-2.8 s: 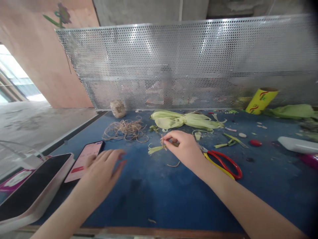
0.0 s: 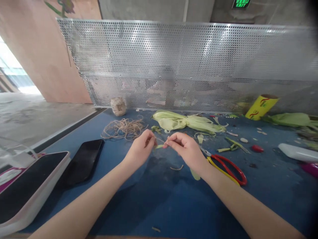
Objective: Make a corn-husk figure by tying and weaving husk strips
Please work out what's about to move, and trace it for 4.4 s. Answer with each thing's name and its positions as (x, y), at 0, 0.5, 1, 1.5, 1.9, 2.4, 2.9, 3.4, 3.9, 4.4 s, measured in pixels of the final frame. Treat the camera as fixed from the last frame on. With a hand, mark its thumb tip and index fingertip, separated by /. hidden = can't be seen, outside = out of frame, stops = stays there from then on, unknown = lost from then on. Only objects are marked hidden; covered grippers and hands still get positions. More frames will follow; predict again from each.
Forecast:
small bundle of corn-husk strips tied with twine: (164, 146) (167, 150) (190, 172) (190, 165) (191, 164) (180, 146) (178, 144) (175, 145) (170, 147) (169, 149)
left hand: (155, 139)/(156, 141) (158, 142)/(160, 142) (160, 142)/(159, 133) (162, 147)/(166, 147) (164, 151)/(166, 153) (164, 148)/(169, 146) (161, 144)/(164, 143) (165, 140)/(165, 144) (164, 140)/(160, 146) (162, 137)/(157, 145)
right hand: (167, 143)/(167, 145) (170, 143)/(167, 144) (166, 146)/(163, 153) (169, 143)/(166, 144) (169, 141)/(172, 136) (172, 148)/(170, 137) (171, 146)/(170, 136) (169, 147)/(167, 144) (172, 146)/(169, 148) (167, 154)/(161, 154)

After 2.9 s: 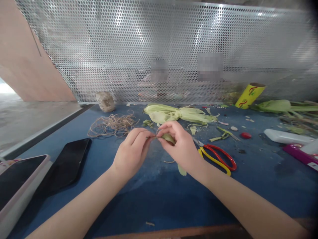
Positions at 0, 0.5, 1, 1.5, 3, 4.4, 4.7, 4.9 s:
small bundle of corn-husk strips tied with twine: (169, 138) (166, 139) (160, 142) (160, 144) (166, 139) (170, 149) stops
scissors with red and yellow handles: (213, 155) (213, 155) (213, 155) (213, 155) (213, 155) (212, 163) (203, 160) (197, 158)
left hand: (150, 139)/(153, 138) (155, 135)/(156, 140) (154, 135)/(150, 142) (151, 132)/(147, 141) (157, 147)/(155, 153) (156, 154)/(156, 156) stops
right hand: (162, 141)/(160, 131) (159, 142)/(157, 139) (162, 141)/(158, 143) (157, 150)/(150, 151) (189, 132)/(188, 119) (205, 165)/(209, 154) unknown

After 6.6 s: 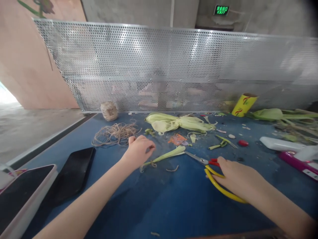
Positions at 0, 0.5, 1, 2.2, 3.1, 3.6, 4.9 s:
small bundle of corn-husk strips tied with twine: (165, 156) (165, 156) (165, 156) (161, 151) (164, 157) (161, 155) (158, 150)
left hand: (154, 148)/(155, 152) (186, 142)/(187, 137) (158, 143)/(157, 138) (162, 153)/(163, 153) (157, 149)/(160, 145) (159, 149)/(159, 143) (153, 142)/(159, 142)
right hand: (215, 171)/(221, 172) (212, 164)/(215, 162) (164, 131)/(163, 125) (169, 157)/(168, 158) (168, 151)/(156, 147) (169, 153)/(162, 153) (165, 151)/(161, 144)

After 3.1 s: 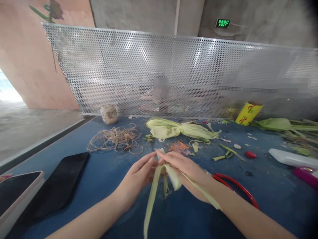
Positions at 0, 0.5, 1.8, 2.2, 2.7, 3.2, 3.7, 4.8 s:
small bundle of corn-husk strips tied with twine: (164, 169) (161, 166) (158, 160) (159, 160) (162, 165) (163, 169) (162, 170) (165, 173)
left hand: (157, 159)/(160, 154) (159, 159)/(159, 151) (153, 151)/(159, 151) (155, 157)/(160, 150) (160, 163)/(168, 160) (161, 160)/(169, 160) (160, 157)/(167, 157) (154, 154)/(177, 177)
right hand: (169, 163)/(156, 158) (170, 166)/(162, 165) (166, 163)/(162, 153) (170, 154)/(170, 159) (161, 165)/(161, 159) (164, 159)/(163, 163) (164, 164)/(163, 167) (160, 158)/(157, 168)

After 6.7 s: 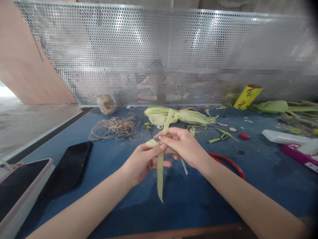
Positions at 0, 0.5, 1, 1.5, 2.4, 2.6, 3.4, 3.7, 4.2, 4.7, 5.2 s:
small bundle of corn-husk strips tied with twine: (161, 147) (149, 150) (148, 152) (153, 145) (151, 141) (147, 138) (149, 150) (153, 155) (161, 158) (154, 149) (149, 142)
left hand: (168, 147)/(172, 146) (154, 141)/(157, 140) (152, 141)/(155, 139) (154, 142)/(156, 140) (154, 142)/(152, 137) (149, 138)/(148, 134) (152, 153)/(159, 132) (157, 158)/(165, 135) (163, 161)/(167, 153) (157, 151)/(159, 140) (149, 143)/(151, 135)
right hand: (160, 138)/(156, 138) (161, 151)/(153, 146) (156, 162)/(149, 164) (160, 148)/(156, 148) (162, 143)/(166, 132) (161, 147)/(174, 117) (163, 147)/(171, 111) (164, 140)/(161, 137) (180, 129)/(172, 122) (158, 169)/(147, 173) (183, 146)/(159, 137)

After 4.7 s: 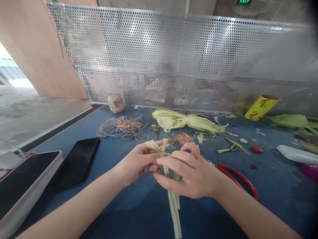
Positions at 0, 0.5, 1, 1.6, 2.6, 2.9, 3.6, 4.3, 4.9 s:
small bundle of corn-husk strips tied with twine: (164, 153) (158, 145) (164, 152) (172, 164) (171, 158) (171, 156) (163, 164) (171, 164) (164, 165)
left hand: (168, 156)/(169, 144) (158, 147)/(160, 138) (169, 156)/(170, 145) (175, 175)/(180, 173) (174, 163)/(179, 162) (174, 161)/(176, 162) (176, 170)/(176, 171) (177, 179)/(176, 179) (181, 183)/(176, 180)
right hand: (168, 175)/(156, 178) (193, 153)/(170, 142) (172, 167)/(163, 167) (173, 162)/(159, 156) (176, 153)/(166, 151) (174, 154)/(167, 151) (176, 168)/(165, 160) (171, 160)/(168, 154) (162, 166)/(161, 159)

